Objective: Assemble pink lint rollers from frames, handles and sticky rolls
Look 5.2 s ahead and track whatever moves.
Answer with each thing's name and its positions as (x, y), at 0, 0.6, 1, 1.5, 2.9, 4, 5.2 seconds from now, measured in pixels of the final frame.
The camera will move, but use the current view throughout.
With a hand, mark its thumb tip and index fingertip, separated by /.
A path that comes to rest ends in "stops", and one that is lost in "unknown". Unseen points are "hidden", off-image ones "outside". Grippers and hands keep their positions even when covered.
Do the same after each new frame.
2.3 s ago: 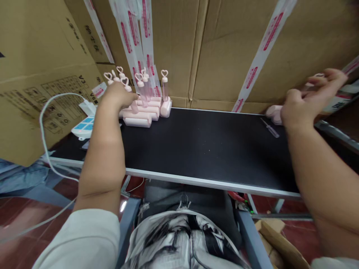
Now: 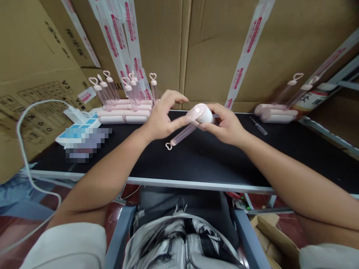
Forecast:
pink roller frame: (196, 113) (184, 128) (186, 130) (186, 135) stops
white sticky roll: (205, 116) (192, 129) (194, 129) (210, 109) (200, 119) (200, 118) (204, 119)
clear pink handle tube: (183, 134) hidden hidden hidden (170, 135) stops
left hand: (191, 117)/(183, 105) (195, 138)/(183, 125) (194, 143)/(184, 127) (194, 141)/(186, 134) (190, 123)/(180, 111) (188, 121)/(181, 108) (189, 118)/(187, 107)
right hand: (199, 126)/(198, 111) (187, 141)/(185, 127) (190, 141)/(186, 128) (207, 109)/(205, 109) (216, 119)/(198, 113) (217, 119)/(201, 112) (221, 120)/(207, 114)

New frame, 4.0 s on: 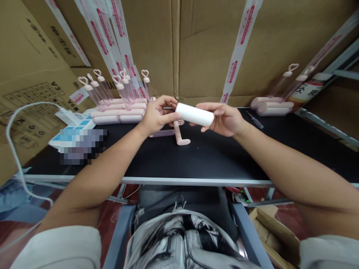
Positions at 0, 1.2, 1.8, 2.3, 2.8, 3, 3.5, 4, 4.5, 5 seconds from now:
white sticky roll: (195, 115) (200, 115) (201, 121) (198, 116) (193, 111) (191, 109) (186, 99) (185, 93) (191, 89) (179, 91)
pink round end cap: hidden hidden hidden hidden (210, 111) (209, 113) (208, 117) (207, 120) stops
pink round end cap: hidden hidden hidden (177, 114) (168, 112) (166, 111) (163, 108) (168, 113) (178, 115) hidden
left hand: (182, 118)/(175, 105) (183, 115)/(180, 104) (184, 128)/(179, 113) (181, 120)/(182, 108) (184, 117)/(176, 104) (183, 114)/(173, 104) (178, 104)/(167, 100) (176, 95)/(168, 101) (178, 93)/(176, 107) (169, 93)/(162, 97)
right hand: (212, 115)/(195, 109) (215, 115)/(201, 110) (217, 116)/(200, 115) (213, 113)/(199, 110) (208, 106)/(199, 103) (204, 102)/(201, 102) (213, 104)/(214, 104) (205, 116)/(204, 116) (180, 120)/(178, 124) (214, 112)/(216, 115)

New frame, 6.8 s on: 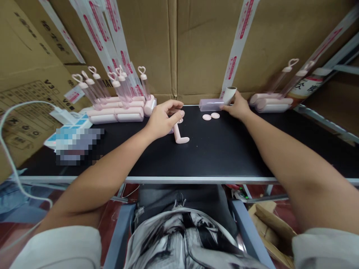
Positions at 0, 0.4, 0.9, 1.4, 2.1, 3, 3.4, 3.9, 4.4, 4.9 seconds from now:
pink roller frame: (178, 134) (178, 134) (178, 134) (187, 120) (194, 122) (194, 110) (229, 82) (207, 109) stops
clear pink handle tube: (171, 132) (171, 132) (171, 132) (174, 121) (180, 124) (185, 117) (168, 105) (174, 110) stops
left hand: (183, 114)/(182, 108) (180, 112)/(180, 106) (174, 117)/(175, 114) (181, 128)/(182, 124) (191, 130)/(183, 129) (205, 121)/(184, 125) (177, 109)/(161, 116) (183, 116)/(167, 120) stops

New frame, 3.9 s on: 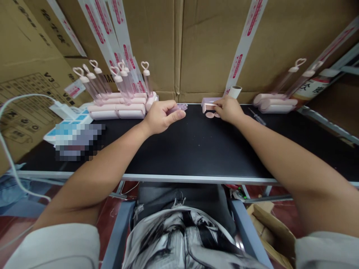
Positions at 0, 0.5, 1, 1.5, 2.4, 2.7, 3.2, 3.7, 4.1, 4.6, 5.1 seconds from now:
pink roller frame: (210, 108) (210, 109) (212, 108) (210, 108) (217, 106) stops
clear pink handle tube: (178, 108) (179, 108) (180, 109) (180, 111) (195, 122) (193, 128) (193, 115) (219, 103) (242, 92) (256, 75) (235, 90)
pink heart-loop cap: hidden hidden hidden hidden (183, 120) (185, 127) (185, 114) (181, 108) (182, 113) (180, 114) (176, 106)
left hand: (187, 114)/(170, 118) (188, 115)/(170, 118) (189, 116)/(172, 119) (190, 117)/(173, 119) (184, 125)/(182, 122) (187, 128)/(183, 130) (183, 113)/(181, 118) (176, 104)/(178, 111) (180, 111)/(178, 118) (178, 112)/(178, 119) (176, 103)/(174, 110)
right hand: (215, 106)/(213, 108) (214, 112)/(211, 106) (218, 114)/(217, 109) (208, 117)/(214, 112) (196, 127)/(196, 125) (188, 131)/(187, 131) (190, 120)/(186, 118) unknown

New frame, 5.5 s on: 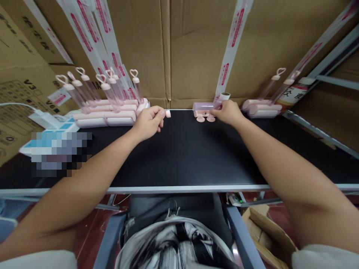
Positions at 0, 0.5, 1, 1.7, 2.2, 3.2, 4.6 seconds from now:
pink heart-loop cap: (167, 114) (169, 116) (175, 123) (175, 129) (173, 127) hidden hidden
left hand: (165, 112)/(166, 118) (170, 114)/(167, 120) (175, 127)/(175, 128) (177, 131)/(179, 128) (175, 129)/(176, 129) (153, 118)/(147, 117) unknown
right hand: (211, 112)/(216, 113) (207, 114)/(216, 114) (198, 111)/(199, 107) (209, 110)/(205, 109) (202, 117)/(202, 116) unknown

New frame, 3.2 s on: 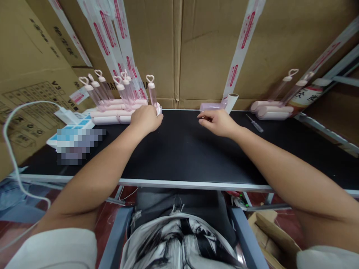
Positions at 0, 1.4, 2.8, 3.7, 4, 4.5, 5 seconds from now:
pink lint roller: (156, 107) hidden (209, 123) (211, 125) (204, 126) (188, 137) (188, 140)
clear purple roller cover: hidden (178, 116) (185, 108) stops
pink heart-loop cap: (151, 81) hidden (173, 118) (163, 125) hidden hidden hidden

